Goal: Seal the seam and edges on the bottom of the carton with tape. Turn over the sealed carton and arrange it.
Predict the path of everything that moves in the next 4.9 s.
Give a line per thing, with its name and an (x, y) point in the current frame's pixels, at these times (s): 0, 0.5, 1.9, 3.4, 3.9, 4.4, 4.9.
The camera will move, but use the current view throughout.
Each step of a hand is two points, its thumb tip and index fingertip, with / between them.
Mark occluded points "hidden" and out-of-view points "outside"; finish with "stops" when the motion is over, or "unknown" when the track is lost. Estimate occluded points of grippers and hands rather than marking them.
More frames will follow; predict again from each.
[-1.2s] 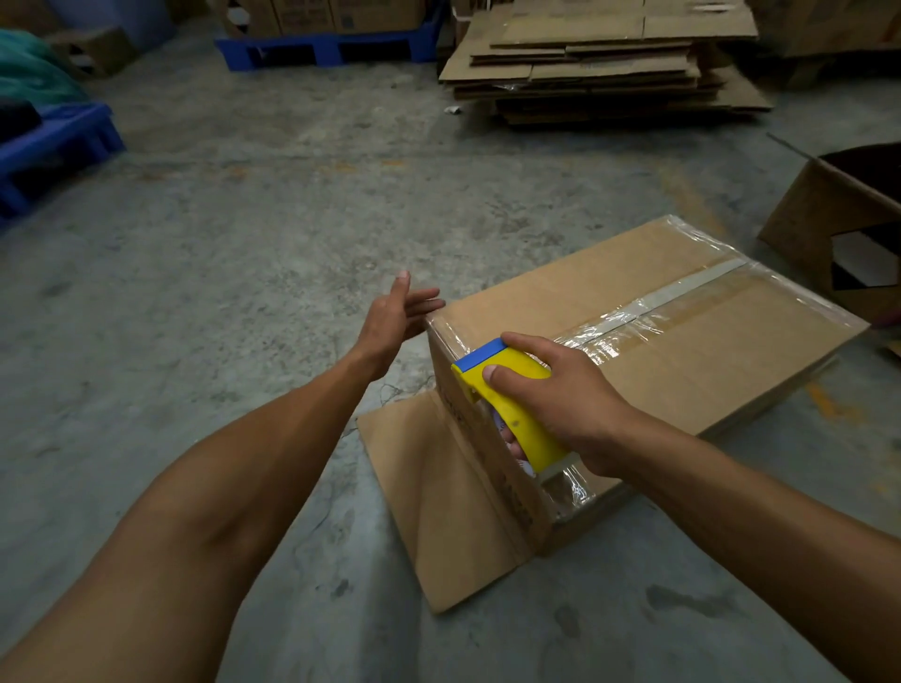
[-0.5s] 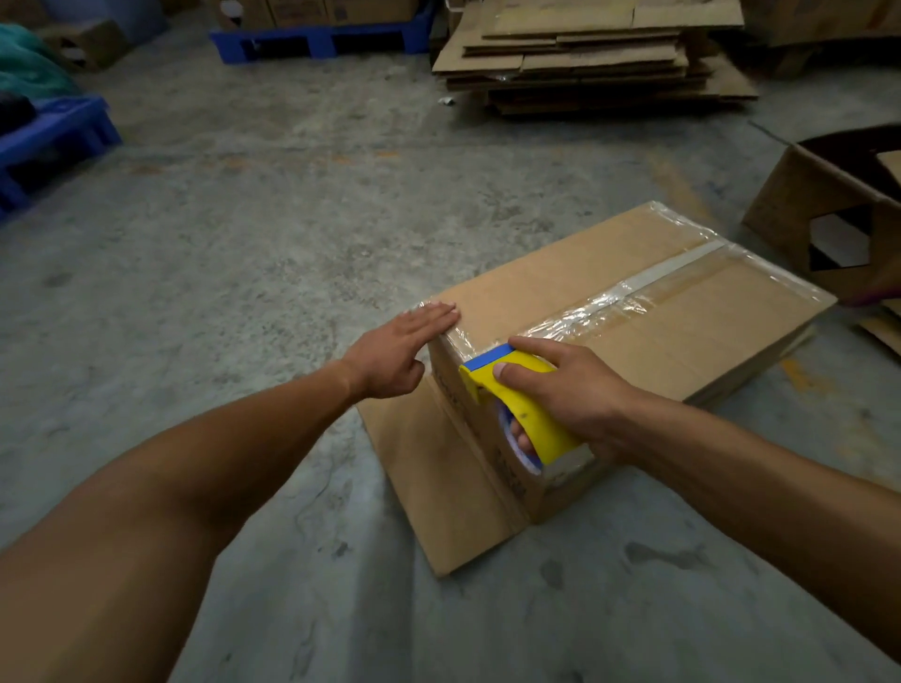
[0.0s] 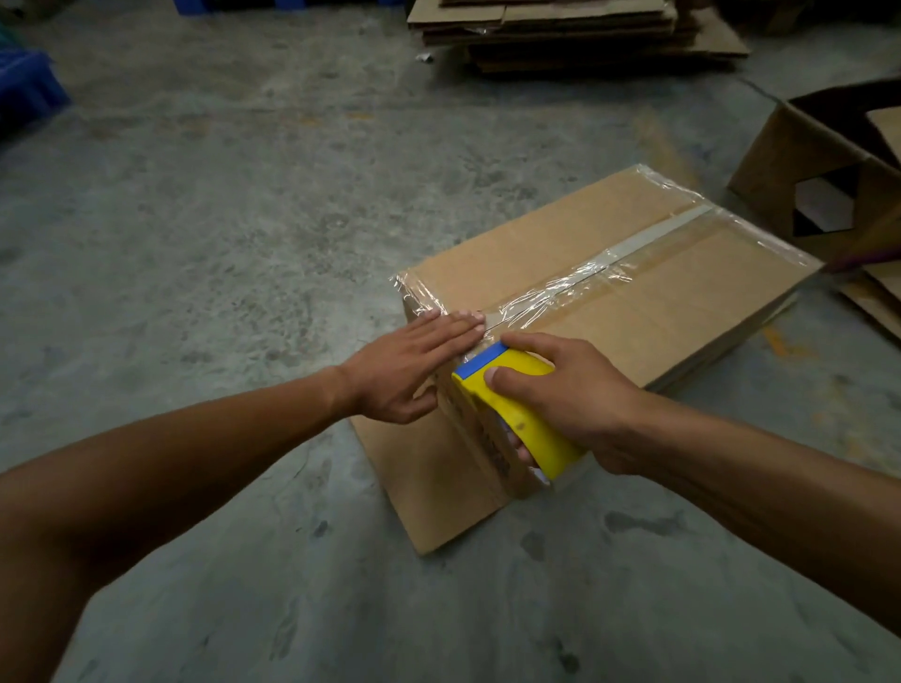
brown cardboard carton with blue print: (591, 310) (600, 267) (597, 265) (595, 313) (574, 302) (498, 338) (495, 335)
yellow and blue tape dispenser: (515, 408) (493, 316) (542, 425) (482, 508) stops
left hand: (440, 386)/(477, 330) (423, 318)/(476, 262) (488, 305)/(502, 278) (407, 310)/(392, 275) (412, 282)/(394, 255) (314, 311)/(301, 301) (353, 268)/(341, 259)
right hand: (487, 367)/(493, 326) (471, 287)/(484, 259) (526, 378)/(539, 339) (483, 458)/(467, 429) (683, 290)/(727, 269) (612, 295)/(648, 267) (601, 266)/(623, 246)

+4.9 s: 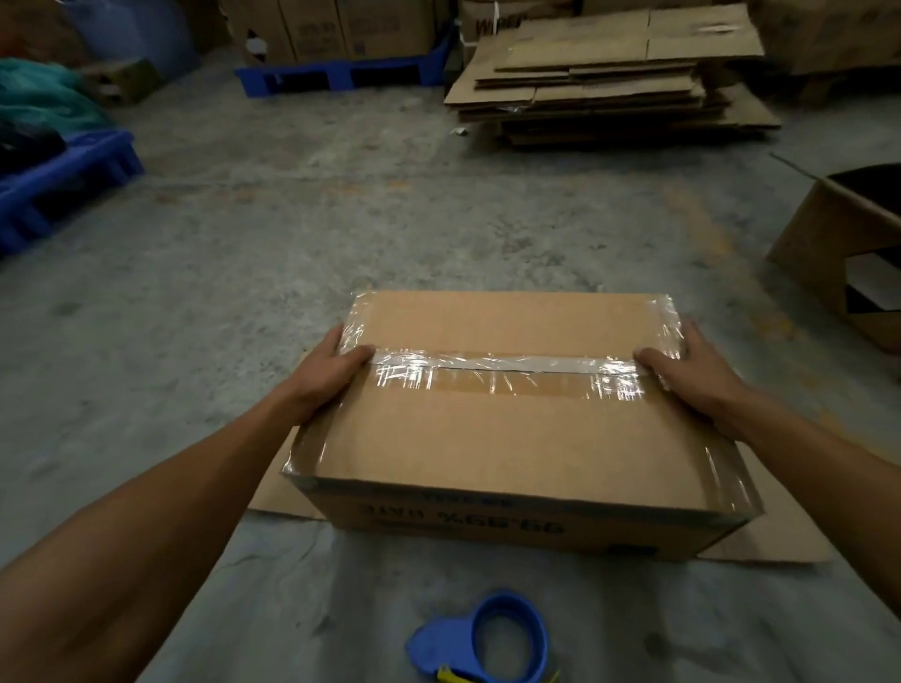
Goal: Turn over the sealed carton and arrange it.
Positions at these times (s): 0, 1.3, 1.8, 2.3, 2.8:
brown cardboard carton with blue print: (518, 415) (486, 332) (497, 338) (492, 331) (487, 329)
left hand: (375, 343)/(364, 331) (251, 230)/(240, 209) (291, 281)/(266, 260) (329, 265)/(284, 246) (323, 278)/(289, 244)
right hand: (632, 350)/(656, 327) (670, 215)/(714, 178) (663, 251)/(679, 225) (659, 236)/(659, 203) (623, 242)/(646, 207)

